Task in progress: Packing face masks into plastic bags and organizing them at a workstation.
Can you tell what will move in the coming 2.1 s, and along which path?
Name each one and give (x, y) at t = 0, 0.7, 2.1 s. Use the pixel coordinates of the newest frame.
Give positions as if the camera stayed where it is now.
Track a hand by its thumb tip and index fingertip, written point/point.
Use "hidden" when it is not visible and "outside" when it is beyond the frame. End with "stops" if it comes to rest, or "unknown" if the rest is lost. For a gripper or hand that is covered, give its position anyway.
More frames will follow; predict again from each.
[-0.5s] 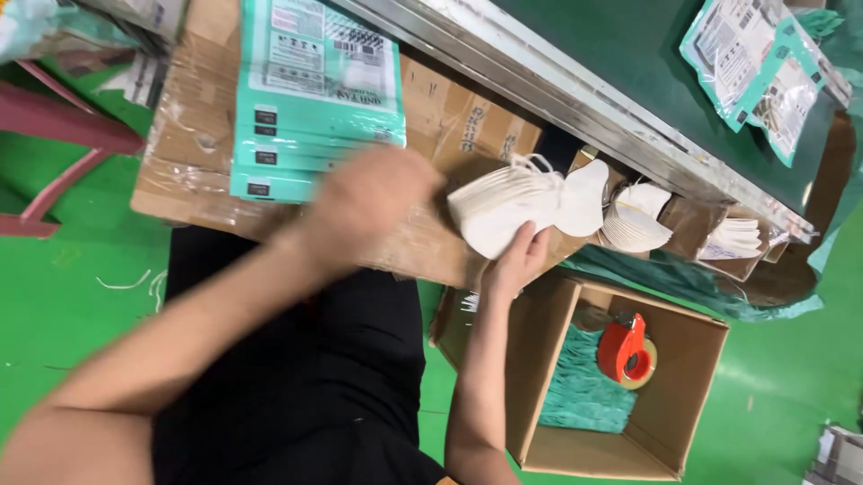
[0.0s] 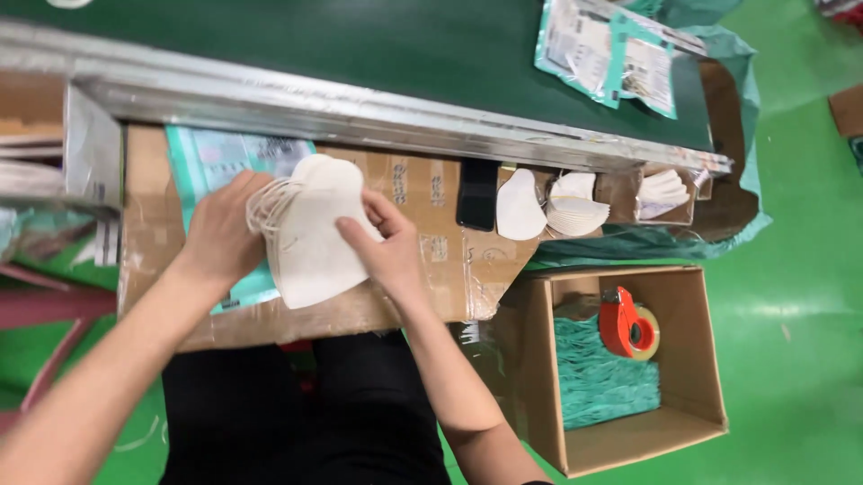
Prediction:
stack of white face masks: (317, 232) (386, 265) (419, 249)
teal printed plastic bag: (240, 168) (335, 159) (412, 254)
left hand: (279, 214)/(279, 212) (364, 280)/(376, 265) (373, 249)/(374, 235)
right hand: (341, 224)/(348, 192) (394, 239)/(406, 215) (463, 247)/(482, 221)

